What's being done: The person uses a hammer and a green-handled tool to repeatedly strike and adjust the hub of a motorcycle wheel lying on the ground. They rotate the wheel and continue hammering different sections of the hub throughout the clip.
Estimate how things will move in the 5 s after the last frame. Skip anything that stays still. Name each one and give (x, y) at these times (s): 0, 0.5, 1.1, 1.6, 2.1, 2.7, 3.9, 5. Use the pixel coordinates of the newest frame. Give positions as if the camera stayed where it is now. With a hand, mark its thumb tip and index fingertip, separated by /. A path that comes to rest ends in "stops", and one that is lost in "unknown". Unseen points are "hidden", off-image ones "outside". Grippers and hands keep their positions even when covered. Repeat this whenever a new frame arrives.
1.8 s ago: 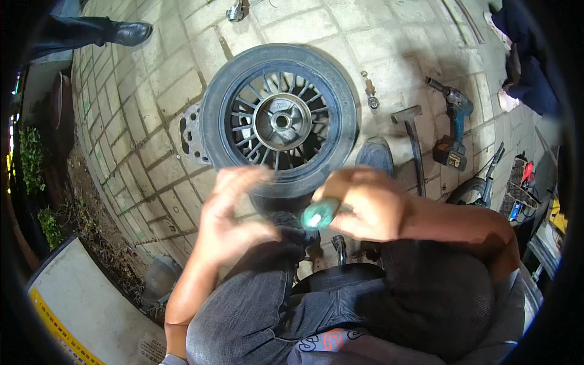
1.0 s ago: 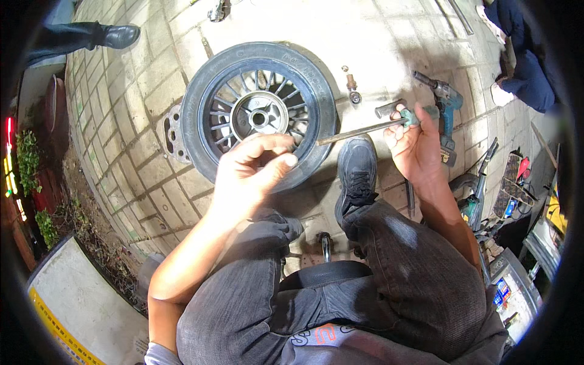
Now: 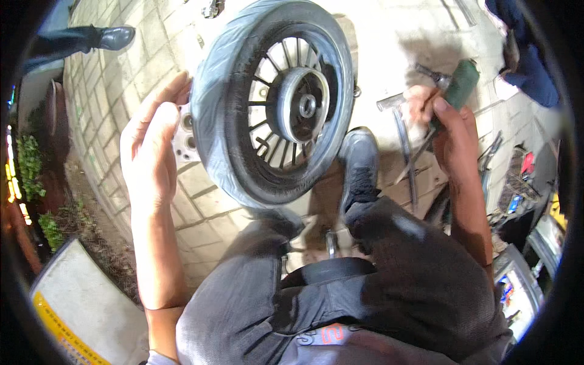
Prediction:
motorcycle wheel with tire: (278, 102) (400, 135) (404, 137) (343, 143) (258, 118) (256, 124) stops
green-handled screwdriver: (444, 109) (508, 115) (500, 119) (454, 137) (333, 120) (264, 102) (248, 87) (236, 98)
metal hammer: (404, 144) (404, 144) (404, 144) (404, 144) (404, 144) (404, 144) (403, 137) (360, 108)
left hand: (168, 104)/(177, 75) (369, 282)/(397, 225) (360, 285)/(390, 230) (336, 236)/(277, 96) (183, 98)/(183, 81) (211, 91)/(214, 71) (279, 85)/(271, 91) (251, 110)/(246, 99)
right hand: (436, 99)/(422, 112) (504, 113)/(495, 129) (500, 113)/(488, 130) (452, 120)/(420, 126) (321, 137)/(324, 114) (250, 123)/(254, 99) (401, 149)/(412, 141) (384, 146)/(388, 146)

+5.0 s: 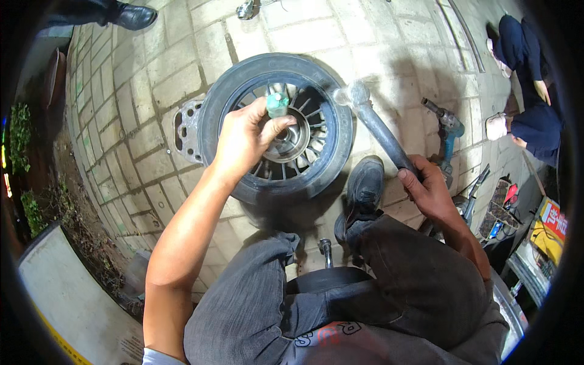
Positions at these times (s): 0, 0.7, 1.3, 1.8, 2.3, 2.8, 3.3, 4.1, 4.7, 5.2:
green-handled screwdriver: (276, 107) (295, 97) (257, 118) (268, 116) (276, 128) (277, 107) (306, 129) (264, 128) (224, 142) (298, 200)
metal hammer: (385, 137) (458, 83) (391, 108) (342, 106) (358, 124) (348, 121) (358, 129) (397, 136) (402, 169) (394, 168)
left hand: (290, 122)/(285, 110) (305, 111)/(296, 96) (272, 128)/(267, 116) (276, 129)/(271, 116) (282, 137)/(276, 123) (282, 120)/(281, 103) (266, 117)/(258, 120) (271, 140)/(264, 125) (231, 149)/(231, 119) (273, 213)/(295, 170)
right hand: (401, 172)/(401, 172) (421, 161)/(412, 162) (413, 156)/(412, 170) (384, 164)/(402, 160) (391, 184)/(404, 185) (384, 179)/(399, 176) (387, 177)/(396, 183) (407, 166)/(407, 175) (399, 192)/(408, 197) (383, 193)/(390, 192)

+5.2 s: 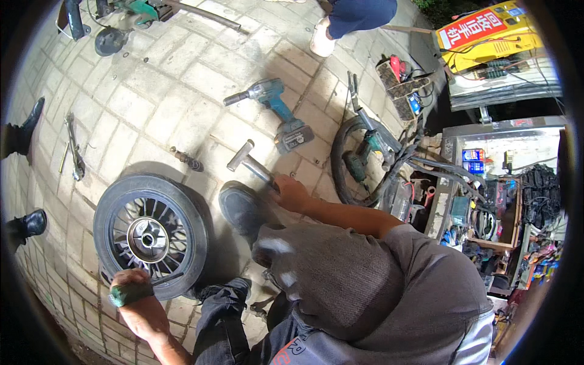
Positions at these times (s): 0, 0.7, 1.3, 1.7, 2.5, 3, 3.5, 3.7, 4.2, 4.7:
green-handled screwdriver: (137, 290) (96, 308) (105, 337) (94, 334) (127, 153) (130, 161) (127, 169) (129, 165) (117, 191) (117, 191)
silver multi-socket wrench: (74, 146) (74, 146) (73, 145) (50, 165) (146, 143) (146, 200) (139, 212) (148, 199) (150, 212) (145, 219)
left hand: (120, 307)/(127, 275) (92, 322)/(104, 300) (104, 341)/(106, 329) (103, 334)/(94, 315) (144, 153)/(133, 142) (144, 164)/(134, 150) (141, 161)/(129, 145) (145, 159)/(134, 144) (132, 182)/(158, 178) (137, 194)/(154, 201)
right hand: (270, 195)/(277, 187) (136, 145)/(135, 140) (82, 152)/(81, 154) (48, 165)/(50, 154) (212, 154)/(201, 114) (191, 220)/(179, 211) (188, 212)/(169, 215) (189, 207)/(179, 209) (193, 237)/(182, 231) (274, 176)/(277, 164)

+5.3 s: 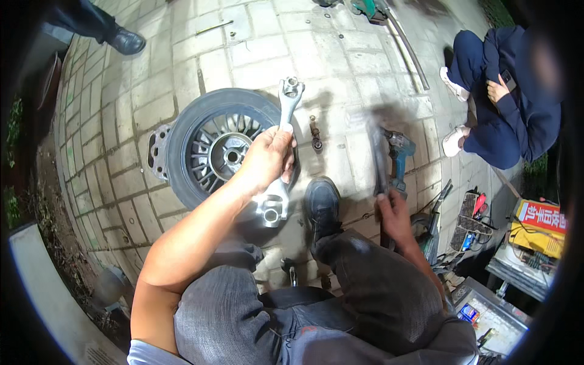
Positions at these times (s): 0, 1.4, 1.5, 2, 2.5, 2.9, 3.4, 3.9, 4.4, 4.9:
green-handled screwdriver: (286, 106) (286, 106) (286, 106) (286, 106) (286, 106) (286, 106) (286, 106) (298, 72) (219, 110) (206, 133)
metal hammer: (381, 169) (336, 127) (338, 117) (355, 111) (341, 143) (391, 141) (352, 178) stops
silver multi-socket wrench: (282, 146) (292, 157) (295, 155) (290, 154) (268, 161) (275, 171) (291, 221) (290, 233) stops
left hand: (289, 127)/(293, 145) (303, 137)/(302, 155) (304, 140)/(303, 159) (299, 144)/(298, 161) (274, 144)/(274, 160) (284, 154)/(284, 171) (302, 215)/(297, 225) (273, 178)/(277, 183) (233, 104)/(238, 97) (221, 134)/(221, 126)
right hand: (378, 195)/(378, 196) (361, 165)/(374, 157) (367, 169)/(379, 159) (371, 156)/(382, 154) (360, 176)/(374, 170) (385, 165)/(388, 171) (344, 121)/(344, 113) (310, 82)/(307, 77) (229, 119)/(230, 105) (357, 175)/(363, 170)

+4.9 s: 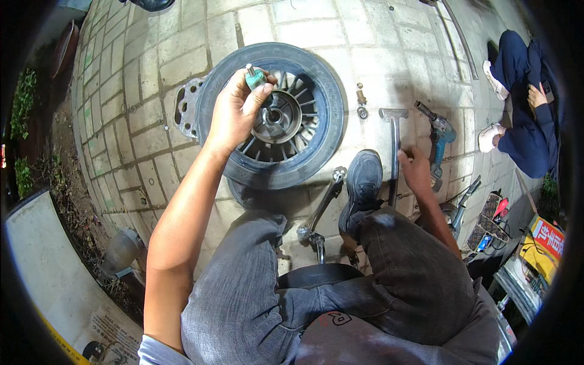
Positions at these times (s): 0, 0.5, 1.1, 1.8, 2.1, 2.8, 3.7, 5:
green-handled screwdriver: (256, 81) (272, 84) (243, 99) (239, 108) (224, 110) (214, 132) (240, 132) (219, 123)
metal hammer: (395, 151) (400, 148) (326, 102) (351, 106) (369, 77) (286, 141) (278, 155) hidden
left hand: (268, 87)/(269, 78) (282, 95)/(281, 86) (284, 98)/(280, 87) (287, 104)/(284, 89) (274, 103)/(267, 92) (284, 111)/(281, 95) (281, 125)/(277, 113) (279, 107)/(276, 98)
right hand: (400, 153)/(405, 149) (396, 168)/(403, 167) (390, 149)/(397, 148) (401, 150)/(410, 148) (412, 128)/(415, 129) (382, 161)/(399, 149) (381, 175)/(398, 157) (426, 171)/(425, 146)

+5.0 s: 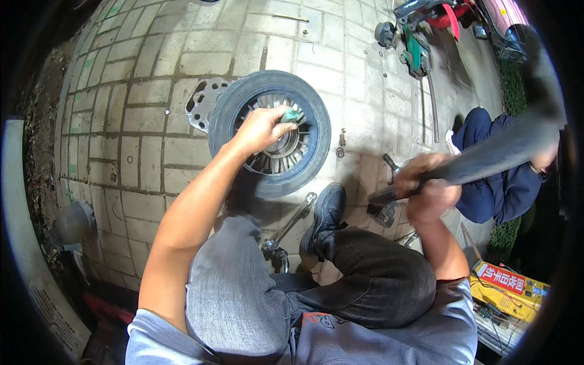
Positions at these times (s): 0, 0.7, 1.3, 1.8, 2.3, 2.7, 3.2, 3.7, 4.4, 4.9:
green-handled screwdriver: (289, 117) (305, 115) (305, 118) (300, 124) (318, 126) (317, 129) (317, 127) (300, 164) (314, 163) (295, 161)
metal hammer: (493, 151) (397, 144) (378, 146) (416, 136) (396, 149) (376, 167) (413, 174) (367, 175) (352, 221) (333, 201)
left hand: (294, 127)/(292, 120) (310, 124)/(308, 111) (306, 131)/(306, 122) (302, 136)/(298, 124) (317, 138)/(314, 126) (317, 142)/(313, 129) (317, 139)/(312, 126) (285, 163)/(308, 152) (305, 160)/(315, 152) (287, 155)/(297, 147)
right hand: (408, 175)/(406, 165) (392, 171)/(388, 182) (379, 180)/(380, 186) (405, 166)/(400, 170) (390, 181)/(388, 189) (374, 198)/(375, 199) (377, 187)/(378, 188) (367, 202)/(372, 201) (349, 227)/(358, 222) (342, 219)/(354, 214)

